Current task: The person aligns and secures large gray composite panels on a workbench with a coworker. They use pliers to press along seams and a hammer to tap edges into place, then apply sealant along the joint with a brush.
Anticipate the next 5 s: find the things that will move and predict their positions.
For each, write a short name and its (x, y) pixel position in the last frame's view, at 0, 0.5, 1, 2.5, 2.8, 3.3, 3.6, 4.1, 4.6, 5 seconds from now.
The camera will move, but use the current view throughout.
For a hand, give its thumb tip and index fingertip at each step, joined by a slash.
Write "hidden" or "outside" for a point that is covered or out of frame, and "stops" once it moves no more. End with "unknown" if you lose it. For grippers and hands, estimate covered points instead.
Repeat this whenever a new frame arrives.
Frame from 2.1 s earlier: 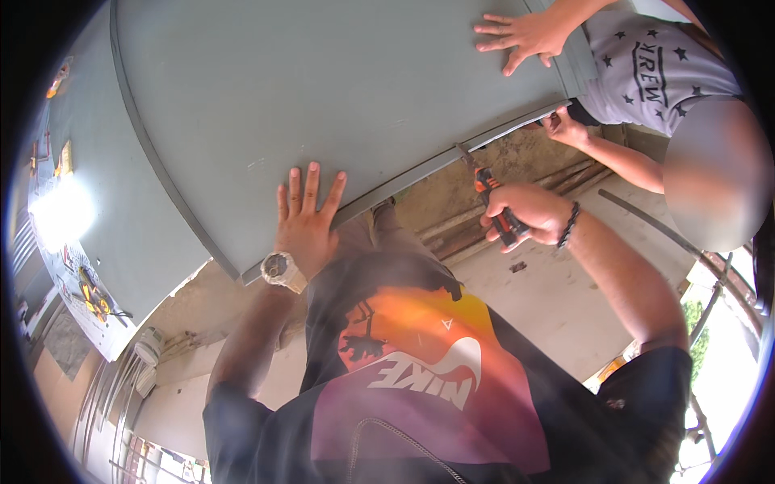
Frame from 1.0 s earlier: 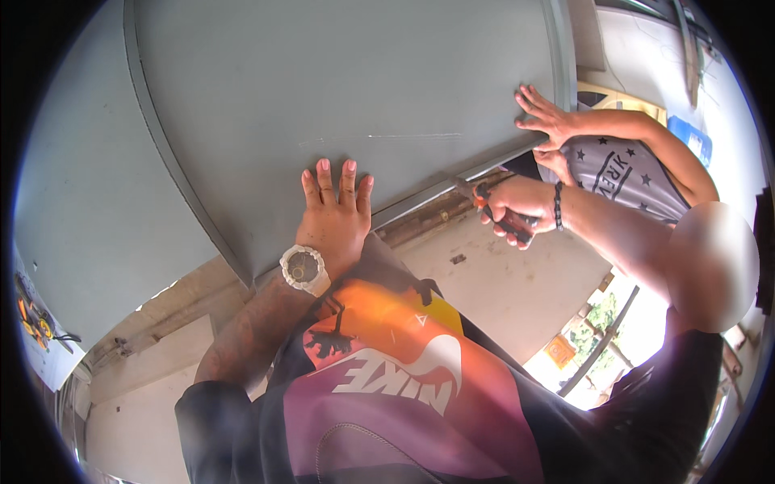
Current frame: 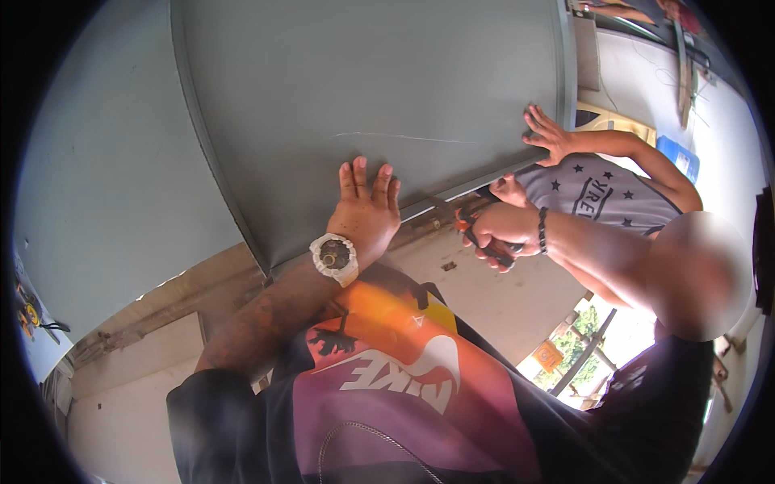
orange and black pliers: (472, 230) (457, 240) (448, 233) (481, 222) (491, 208) (490, 212) (462, 244) (465, 228) (455, 237) (420, 264)
left hand: (381, 208)/(391, 180) (373, 212)/(394, 172) (324, 222)/(343, 154) (317, 224)/(351, 153) (318, 223)/(346, 155) (296, 220)/(311, 150) (292, 217)/(305, 149) (296, 217)/(306, 148) (298, 214)/(305, 148) (301, 208)/(311, 145)
right hand: (479, 245)/(469, 244) (465, 265)/(447, 247) (456, 261)/(442, 210) (496, 256)/(515, 223) (495, 222)/(507, 190) (486, 212)/(500, 189) (455, 260)/(487, 214) (473, 232)/(481, 200) (435, 246)/(461, 210) (396, 278)/(424, 232)

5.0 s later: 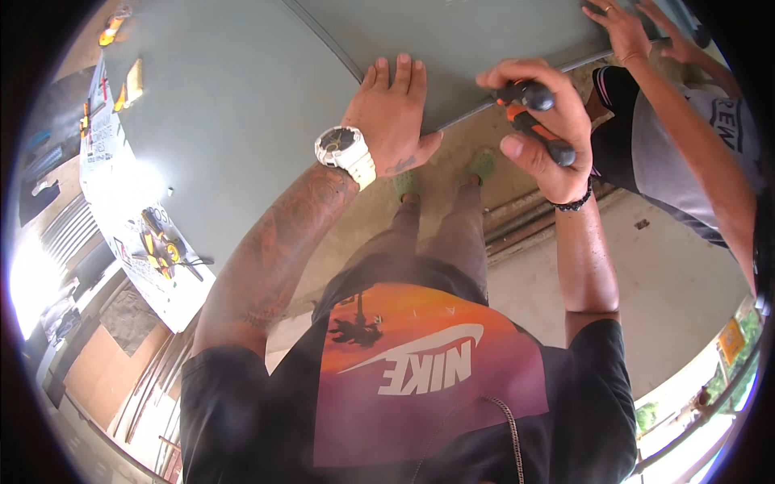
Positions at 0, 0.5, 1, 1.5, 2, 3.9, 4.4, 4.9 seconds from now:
orange and black pliers: (526, 111) (499, 73) (472, 126) (484, 76) (443, 117) (156, 196) hidden hidden
metal file with yellow and black handle: (160, 235) (160, 235) (160, 235) (160, 235) (160, 235) (142, 234) (134, 251) (435, 241)
left hand: (427, 124)/(412, 62) (435, 125)/(420, 66) (418, 131)/(419, 64) (435, 138)/(426, 69) (426, 124)/(421, 69) (148, 222)/(142, 218) (117, 237)/(108, 218) (286, 204)/(283, 165)
right hand: (504, 138)/(506, 65) (457, 42)/(464, 32) (452, 156)/(445, 88) (451, 72)/(445, 41) (418, 139)/(415, 95) (144, 204)/(157, 180) (169, 268)/(174, 248) (387, 256)/(394, 241)

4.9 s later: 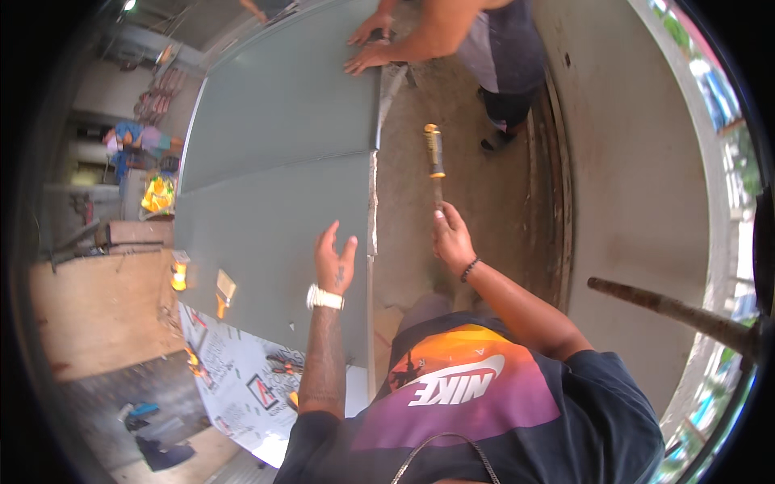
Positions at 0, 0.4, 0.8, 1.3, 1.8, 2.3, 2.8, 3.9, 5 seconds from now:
metal file with yellow and black handle: (437, 177) (403, 164) (470, 161) (414, 153) (456, 131) (416, 124) (383, 126) (476, 120) (396, 118)
left hand: (350, 243)/(332, 226) (360, 172)/(341, 132) (357, 161)/(343, 136) (370, 145)/(339, 129) (369, 143)/(340, 131) (369, 143)/(341, 131) (372, 130)/(343, 117) (376, 124)/(344, 110) (374, 126)/(340, 107)
right hand: (432, 216)/(430, 209) (403, 196)/(398, 195) (434, 182)/(425, 180) (417, 177)/(412, 175) (433, 157)/(427, 155) (416, 149)/(409, 150) (400, 150)/(396, 147) (405, 138)/(401, 139) (395, 141)/(392, 146)

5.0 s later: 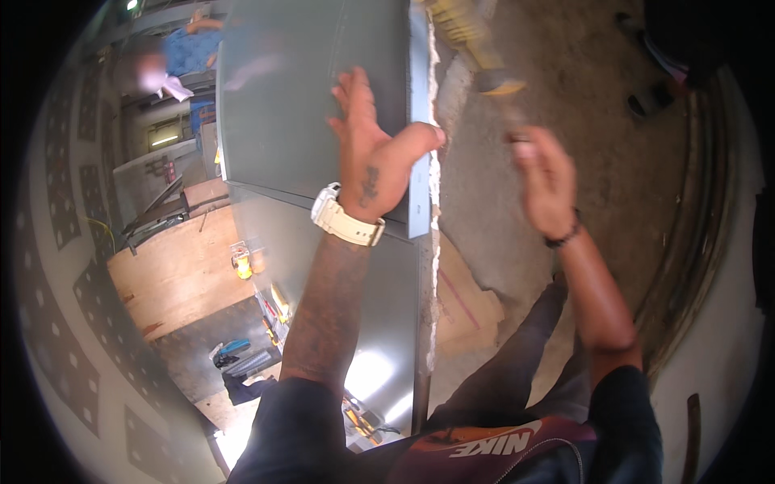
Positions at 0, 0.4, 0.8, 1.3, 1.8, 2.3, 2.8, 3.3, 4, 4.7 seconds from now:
metal file with yellow and black handle: (499, 87) (486, 96) (549, 57) (683, 51) (596, 2) outside outside outside outside (713, 272)
left hand: (437, 130)/(358, 76) (448, 111)/(349, 64) (436, 59)/(362, 25) (428, 67)/(356, 28) (428, 70)/(357, 25) (424, 68)/(355, 25) (425, 70)/(353, 26) outside outside (508, 81)/(412, 23)
right hand: (498, 147)/(492, 149) (503, 147)/(501, 155) (567, 103)/(554, 98) (605, 68)/(582, 71) (575, 59)/(568, 77) (552, 18)/(547, 37) outside outside/(536, 1) outside/(566, 1) (700, 287)/(696, 295)

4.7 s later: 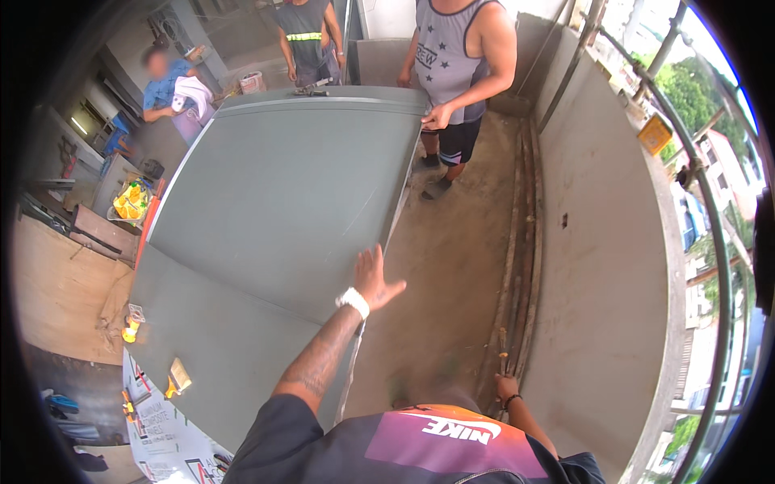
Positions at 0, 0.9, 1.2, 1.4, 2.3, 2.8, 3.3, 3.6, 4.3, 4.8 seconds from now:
metal file with yellow and black handle: (504, 367) (434, 312) (400, 295) (401, 298) (403, 289) (425, 295) (379, 301) (399, 303) (412, 276) (436, 277)
left hand: (402, 286)/(374, 247) (374, 315)/(346, 275) (371, 310)/(342, 265) (369, 312)/(341, 265) (364, 314)/(335, 266) (361, 315)/(332, 267) (361, 314)/(334, 266) (361, 314)/(333, 266) (368, 289)/(340, 242) (374, 277)/(342, 233)
right hand: (496, 375)/(495, 381) (434, 339)/(434, 337) (404, 319)/(404, 314) (403, 320)/(402, 320) (405, 303)/(400, 307) (414, 304)/(408, 310) (391, 310)/(389, 319) (400, 311)/(397, 319) (411, 291)/(409, 303) (416, 281)/(412, 290)

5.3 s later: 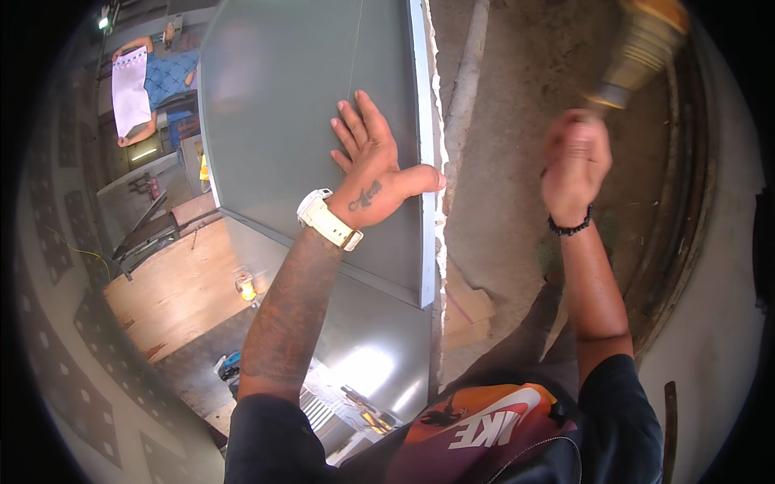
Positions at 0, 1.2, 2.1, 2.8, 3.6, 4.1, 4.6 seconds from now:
metal file with yellow and black handle: (607, 102) (550, 41) (498, 130) (475, 117) (516, 189) (586, 216) (649, 263)
left hand: (441, 175)/(352, 106) (439, 180)/(353, 110) (440, 177)/(354, 106) (446, 215)/(367, 144) (439, 231)/(371, 159) (440, 231)/(374, 158) unknown
right hand: (570, 126)/(554, 139) (559, 79)/(544, 98) (546, 154)/(546, 174) (489, 154)/(499, 166) (538, 220)/(523, 217) (586, 240)/(563, 241) (584, 249)/(566, 248)

